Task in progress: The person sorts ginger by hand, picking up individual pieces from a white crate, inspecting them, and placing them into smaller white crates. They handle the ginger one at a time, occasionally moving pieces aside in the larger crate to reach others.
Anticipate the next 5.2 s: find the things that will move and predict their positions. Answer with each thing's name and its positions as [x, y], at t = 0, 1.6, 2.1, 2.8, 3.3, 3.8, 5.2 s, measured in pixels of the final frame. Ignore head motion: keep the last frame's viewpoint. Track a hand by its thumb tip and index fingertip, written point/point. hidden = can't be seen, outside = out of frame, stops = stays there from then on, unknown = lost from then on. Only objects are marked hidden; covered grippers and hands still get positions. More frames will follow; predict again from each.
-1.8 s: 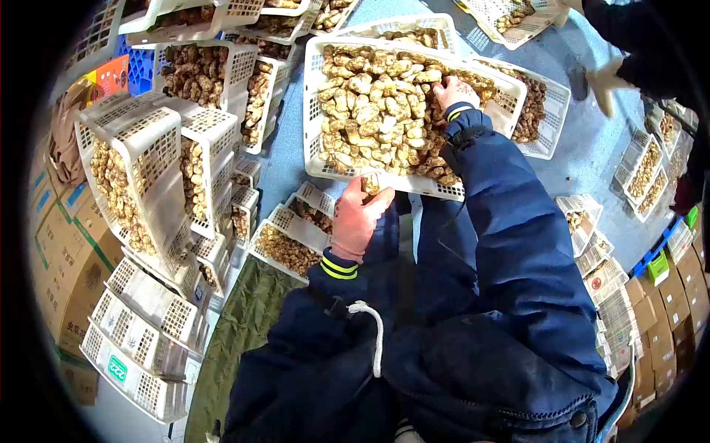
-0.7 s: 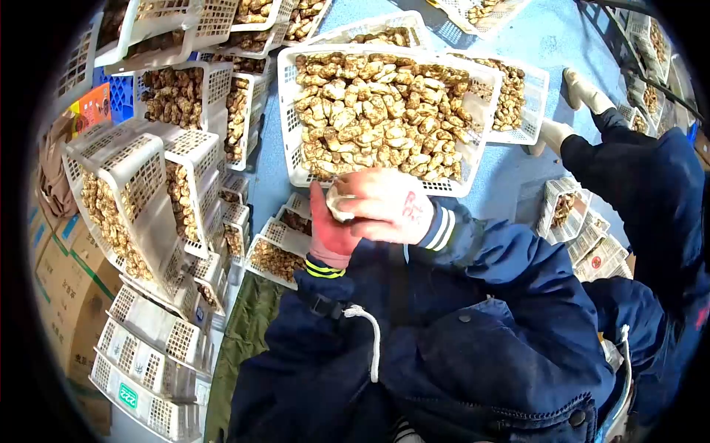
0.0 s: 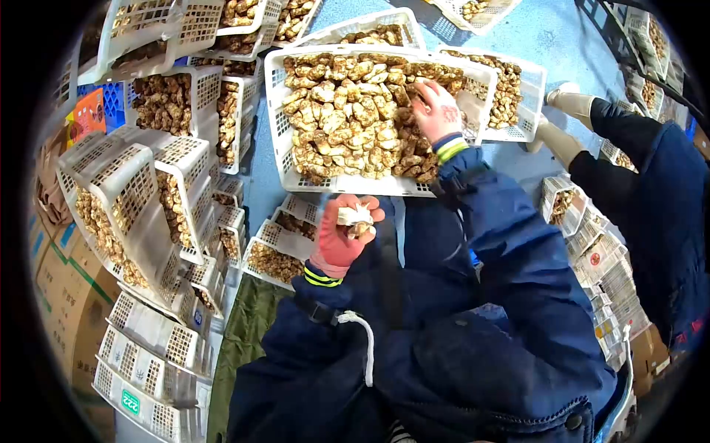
handful of pale ginger pieces: [356, 219] [210, 356] [181, 336] hidden hidden hidden hidden
left hand: [338, 203]/[354, 205] [193, 354]/[198, 349] [171, 342]/[169, 331] [165, 299]/[164, 290] [262, 220]/[261, 200] [292, 187]/[280, 177] [283, 186]/[283, 174]
right hand: [415, 100]/[418, 82] [427, 126]/[422, 116] [412, 139]/[414, 128] [369, 196]/[378, 182] [460, 166]/[462, 152] [434, 73]/[458, 72] [430, 90]/[453, 87]

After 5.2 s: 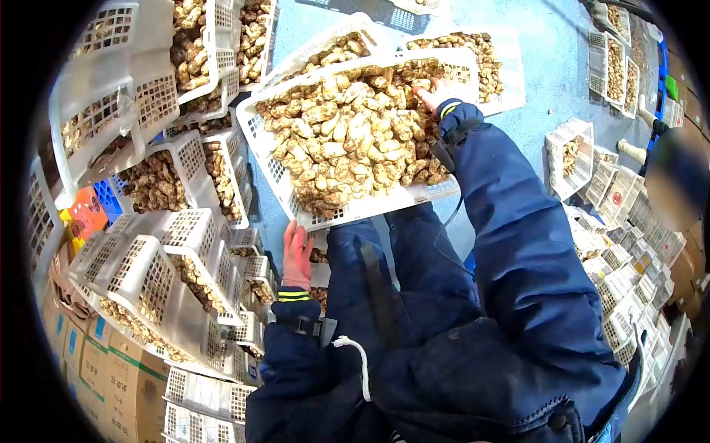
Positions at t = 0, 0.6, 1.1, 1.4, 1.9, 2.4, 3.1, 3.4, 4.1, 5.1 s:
slender pale ginger piece: hidden hidden hidden hidden hidden [411, 139] [455, 138] [454, 135] hidden hidden
left hand: [297, 231]/[293, 218] [295, 230]/[294, 218] [301, 227]/[298, 216] [305, 229]/[301, 219] [322, 228]/[329, 217] [323, 230]/[333, 220] unknown
right hand: [412, 90]/[432, 78] [382, 119]/[391, 108] [417, 138]/[424, 119] [440, 151]/[460, 143] [460, 110]/[456, 102] [411, 141]/[420, 129] [467, 130]/[453, 114] [469, 128]/[462, 110] [429, 145]/[436, 138] [428, 132]/[427, 123]

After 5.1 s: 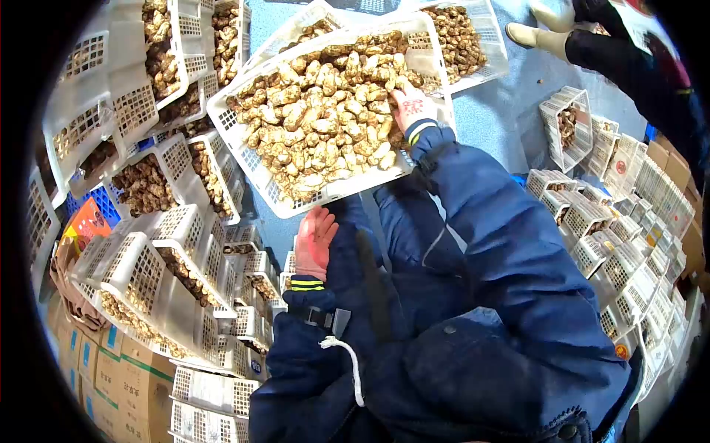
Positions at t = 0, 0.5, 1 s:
right hand: [397, 104]/[396, 95] [408, 118]/[400, 117] [400, 123]/[387, 123]

